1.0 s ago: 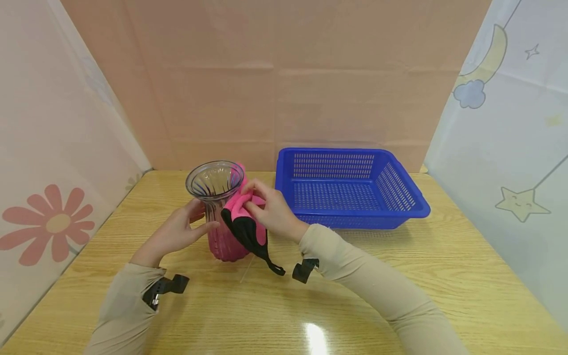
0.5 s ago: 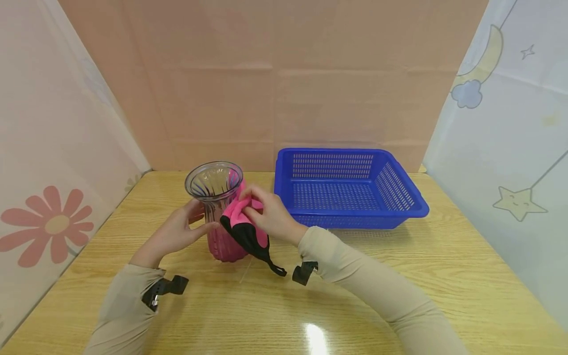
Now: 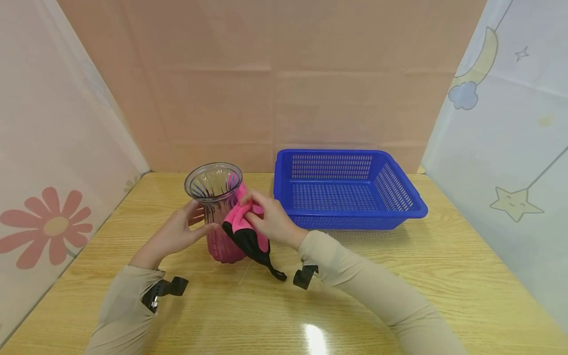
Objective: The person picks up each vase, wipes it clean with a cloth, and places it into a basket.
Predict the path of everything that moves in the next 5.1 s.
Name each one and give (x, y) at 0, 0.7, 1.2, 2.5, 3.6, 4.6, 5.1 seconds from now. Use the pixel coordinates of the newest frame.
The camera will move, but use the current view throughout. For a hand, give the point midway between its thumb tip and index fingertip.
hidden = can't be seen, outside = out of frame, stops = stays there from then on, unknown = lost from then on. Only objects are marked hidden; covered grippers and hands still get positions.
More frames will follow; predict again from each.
pink cloth with black trim: (248, 228) (251, 232) (252, 235) (247, 228) (246, 220) (247, 207) (246, 218)
right hand: (244, 213) (248, 218) (251, 221) (245, 213) (246, 200) (252, 191) (246, 200)

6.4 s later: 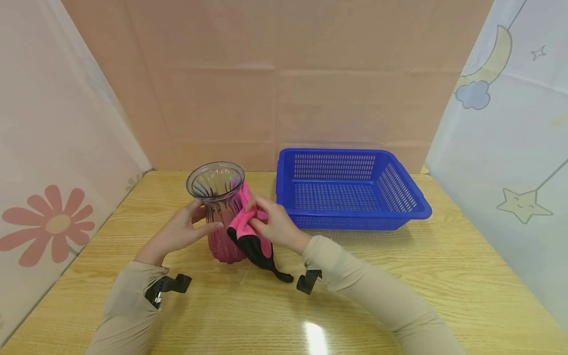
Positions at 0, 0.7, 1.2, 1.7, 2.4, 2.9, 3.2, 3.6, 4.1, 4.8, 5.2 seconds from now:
pink cloth with black trim: (251, 232) (255, 236) (249, 230) (247, 218) (275, 232) (300, 244) (319, 250) (334, 259) (329, 268) (320, 267) (318, 268)
right hand: (250, 219) (254, 225) (247, 214) (251, 199) (283, 221) (312, 235) (328, 242) (340, 249) (323, 259) (304, 270) (299, 272)

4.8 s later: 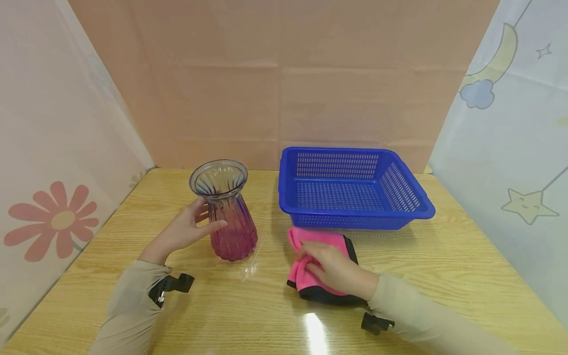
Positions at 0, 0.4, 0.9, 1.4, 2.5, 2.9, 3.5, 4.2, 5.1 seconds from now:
pink and blue glass vase: (227, 212) (227, 212) (226, 212) (227, 212) (227, 212) (228, 211) (226, 207) (223, 194) (227, 187)
left hand: (223, 208) (223, 207) (224, 209) (225, 209) (228, 221) (230, 221) (226, 217) (223, 203) (225, 194)
right hand: (306, 268) (301, 271) (314, 246) (356, 213) (365, 215) (369, 216) unknown

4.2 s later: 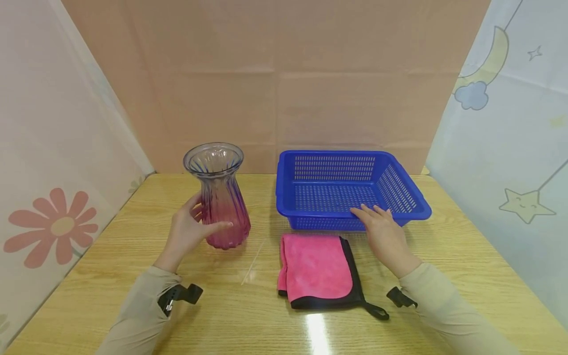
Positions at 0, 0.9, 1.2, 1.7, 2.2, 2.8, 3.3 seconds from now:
pink and blue glass vase: (221, 197) (224, 190) (226, 184) (237, 171) (251, 160) (266, 152) (279, 144)
left hand: (220, 207) (223, 197) (225, 193) (233, 182) (246, 168) (259, 161) (273, 154)

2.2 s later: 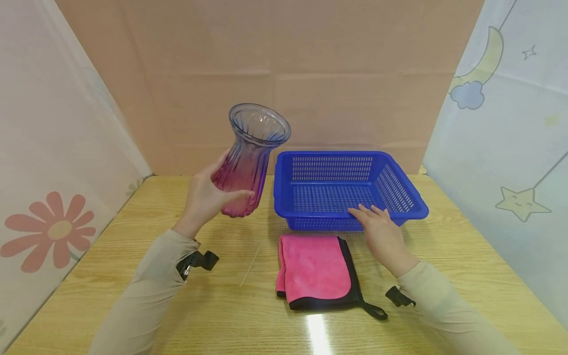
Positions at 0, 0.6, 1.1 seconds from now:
pink and blue glass vase: (248, 162) (263, 153) (276, 146)
left hand: (243, 170) (256, 162) (270, 155)

